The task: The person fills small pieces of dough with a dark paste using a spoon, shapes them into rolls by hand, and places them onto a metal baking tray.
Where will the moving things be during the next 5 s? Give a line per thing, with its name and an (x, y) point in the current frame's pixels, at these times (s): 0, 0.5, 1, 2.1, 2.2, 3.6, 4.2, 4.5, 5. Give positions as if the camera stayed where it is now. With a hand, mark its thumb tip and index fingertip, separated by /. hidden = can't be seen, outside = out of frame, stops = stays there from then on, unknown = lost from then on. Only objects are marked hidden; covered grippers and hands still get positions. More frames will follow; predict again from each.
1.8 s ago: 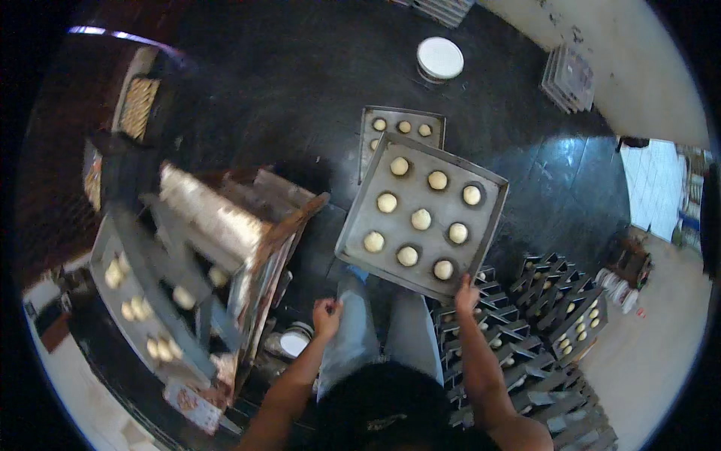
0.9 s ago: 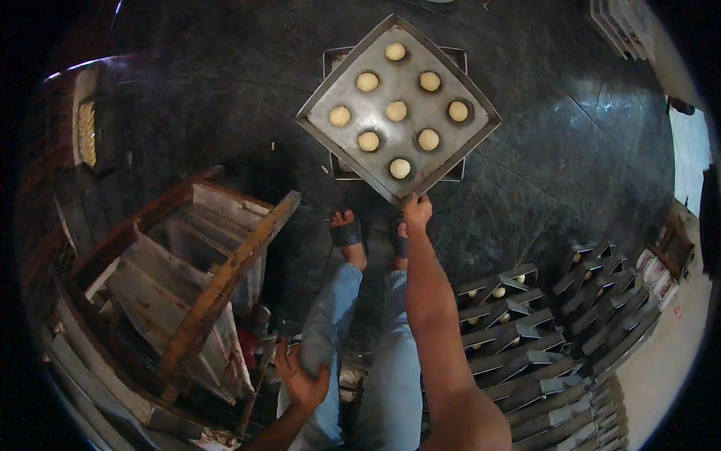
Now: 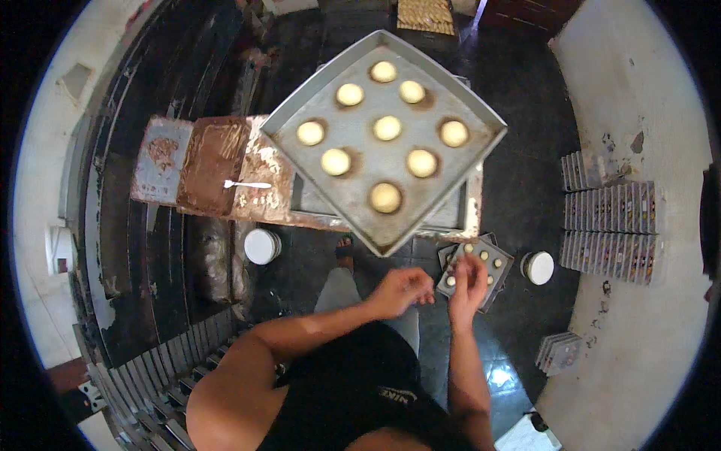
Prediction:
metal spoon: (247, 185) (247, 185) (247, 185) (210, 209) (203, 208) (241, 193) stops
pale dough ball: (385, 197) (347, 191) (266, 263) (171, 240) (171, 239) (169, 216) (198, 304) (161, 348) (159, 365)
left hand: (430, 284)/(430, 290) (294, 201)/(300, 192) (294, 270)/(289, 250) (188, 239)/(178, 230) (187, 238)/(177, 229) (197, 224)/(185, 206) (249, 297)/(238, 263) (215, 339)/(201, 314) (189, 364)/(190, 360)
right hand: (460, 266)/(466, 255) (353, 199)/(369, 187) (281, 256)/(280, 256) (220, 207)/(220, 206) (213, 208)/(214, 207) (203, 215)/(206, 208) (229, 306)/(228, 298) (188, 336)/(181, 335) (181, 375)/(187, 372)

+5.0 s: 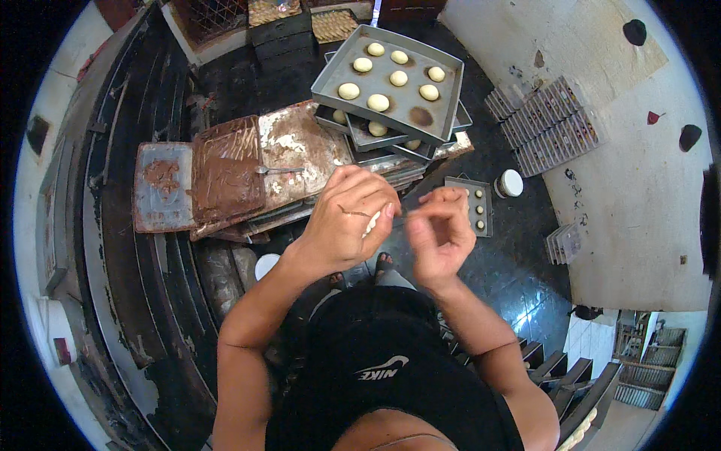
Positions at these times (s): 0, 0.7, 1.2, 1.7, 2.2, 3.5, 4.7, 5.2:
metal spoon: (279, 170) (279, 170) (279, 170) (279, 170) (279, 170) (279, 170) (264, 192) (231, 205)
pale dough ball: (371, 223) (547, 202) (529, 193) (438, 155) (417, 108) (420, 115) stops
pale dough ball: (379, 103) (379, 103) (379, 103) (379, 103) (379, 103) (376, 144) (242, 248) (230, 244)
left hand: (393, 217)/(395, 207) (538, 215)/(539, 193) (535, 196)/(517, 149) (439, 152)/(435, 141) (391, 121)/(388, 107) (362, 122)/(365, 130) (250, 241)/(237, 234) (235, 232)/(220, 228)
right hand: (400, 222)/(410, 205) (556, 198)/(550, 182) (542, 185)/(532, 177) (447, 138)/(438, 138) (415, 100)/(420, 91) (381, 131)/(382, 129) (276, 185)/(270, 185) (246, 200)/(243, 199)

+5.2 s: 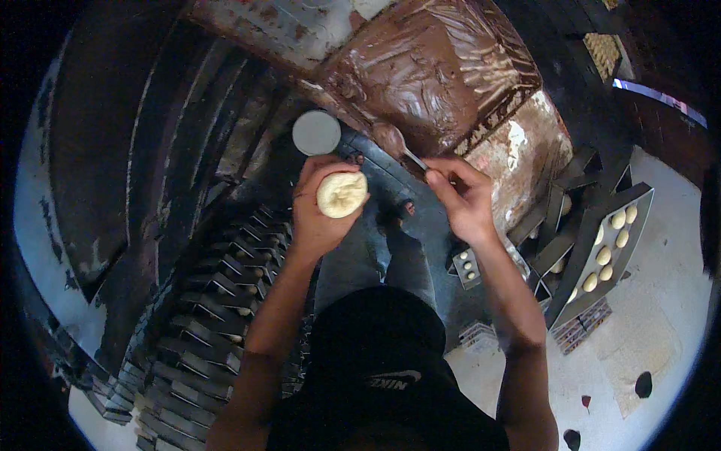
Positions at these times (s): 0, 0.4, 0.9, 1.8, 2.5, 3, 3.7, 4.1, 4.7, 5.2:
metal spoon: (406, 151) (449, 209) (474, 164) stops
pale dough ball: (341, 194) (378, 195) (384, 208) (549, 407) outside (490, 449) (531, 419) (554, 348) (581, 263) (583, 266)
pale dough ball: (598, 235) (598, 235) (598, 235) (598, 235) (598, 235) (598, 235) (598, 235) (598, 235) (598, 235) (556, 326)
left hand: (368, 195)/(355, 169) (414, 217)/(408, 163) (413, 232)/(409, 184) (546, 397)/(573, 396) (484, 445)/(492, 441) (490, 450)/(512, 441) (528, 420)/(561, 386) (556, 342)/(563, 322) (556, 263)/(562, 246) (568, 316)/(555, 315)
right hand: (430, 179)/(427, 168) (471, 213)/(480, 213) (478, 171)/(482, 165) (544, 403)/(553, 405) outside/(494, 450) (506, 447)/(520, 433) (535, 418)/(540, 413) (566, 341)/(566, 330) (578, 249)/(593, 236) (567, 330)/(561, 323)

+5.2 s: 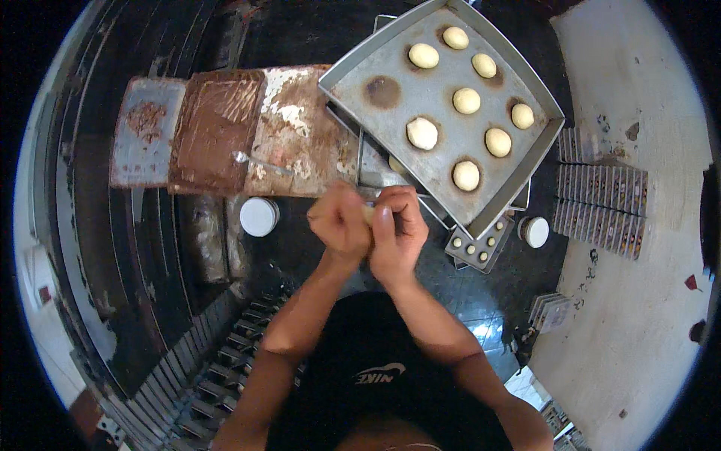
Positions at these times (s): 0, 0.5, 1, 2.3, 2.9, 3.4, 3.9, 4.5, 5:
pale dough ball: (368, 214) (291, 251) (191, 247) (177, 219) (263, 242) (351, 314) (274, 372) (363, 438) (502, 379)
left hand: (348, 187)/(355, 204) (311, 257)/(298, 234) (202, 244)/(190, 231) (186, 219)/(172, 200) (287, 243)/(270, 195) (386, 309)/(396, 269) (287, 388)/(290, 380) outside (489, 389)/(526, 374)
right hand: (374, 205)/(370, 204) (290, 224)/(302, 202) (264, 176)/(258, 170) (266, 167)/(265, 161) (271, 262)/(260, 241) (358, 339)/(366, 335) (310, 404)/(315, 370) outside/(389, 433) (525, 374)/(516, 363)

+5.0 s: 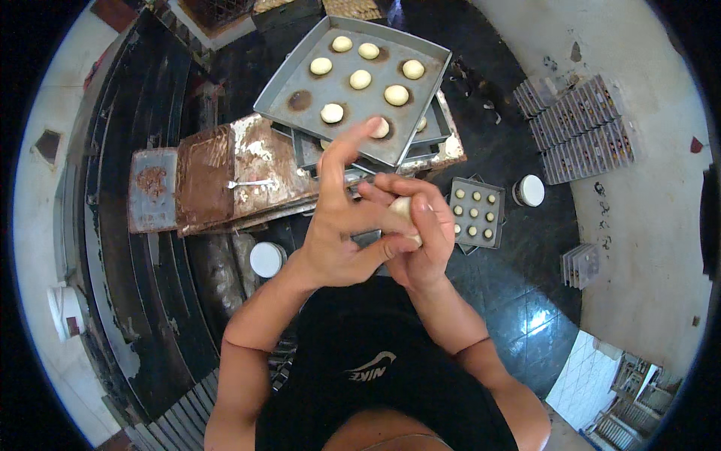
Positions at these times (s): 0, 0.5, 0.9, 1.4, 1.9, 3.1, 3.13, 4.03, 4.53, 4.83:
metal spoon: (249, 183) (249, 183) (249, 183) hidden hidden (247, 186) (253, 186) (239, 193) (231, 200) (190, 212)
pale dough ball: (406, 219) (346, 162) (303, 108) (295, 97) stops
pale dough ball: (321, 67) (321, 67) (321, 67) (321, 67) (321, 67) (257, 242) (253, 245) (240, 241) (226, 245) (218, 242)
left hand: (409, 246)/(406, 186) (344, 161)/(344, 128) (266, 132)/(261, 123) (261, 105)/(265, 97) (260, 103)/(264, 94) (245, 231)/(231, 222) (241, 233)/(227, 225) (226, 229)/(219, 221) (218, 233)/(204, 225) (201, 224)/(191, 221)
right hand: (427, 202)/(399, 188) (345, 143)/(333, 143) (286, 112)/(293, 90) (285, 94)/(292, 82) (298, 86)/(302, 81) (260, 194)/(261, 181) (261, 195)/(261, 181) (243, 189)/(243, 190) (237, 192)/(234, 193) (196, 207)/(193, 205)

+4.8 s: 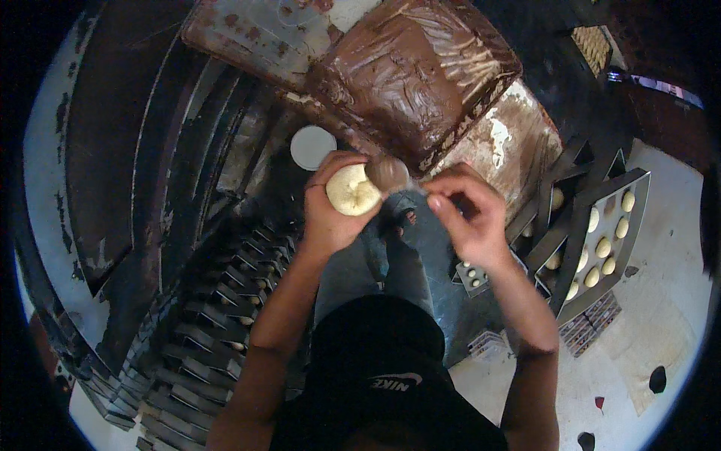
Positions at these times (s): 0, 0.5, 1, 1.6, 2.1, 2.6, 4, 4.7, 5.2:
metal spoon: (408, 184) (463, 165) (464, 168) stops
pale dough ball: (353, 189) (352, 202) (497, 305) (547, 394) (496, 435) (515, 450) (609, 207) (616, 209) (616, 209)
left hand: (385, 192)/(366, 160) (378, 216)/(371, 172) (515, 313)/(539, 295) (549, 400)/(581, 395) outside outside (600, 239)/(611, 222) (619, 219)/(615, 194) (605, 244)/(613, 221)
right hand: (432, 197)/(428, 186) (465, 169)/(468, 166) (499, 341)/(520, 339) (551, 416)/(558, 414) outside/(522, 418) outside (604, 196)/(613, 188) (631, 208)/(625, 195) (633, 200)/(639, 202)

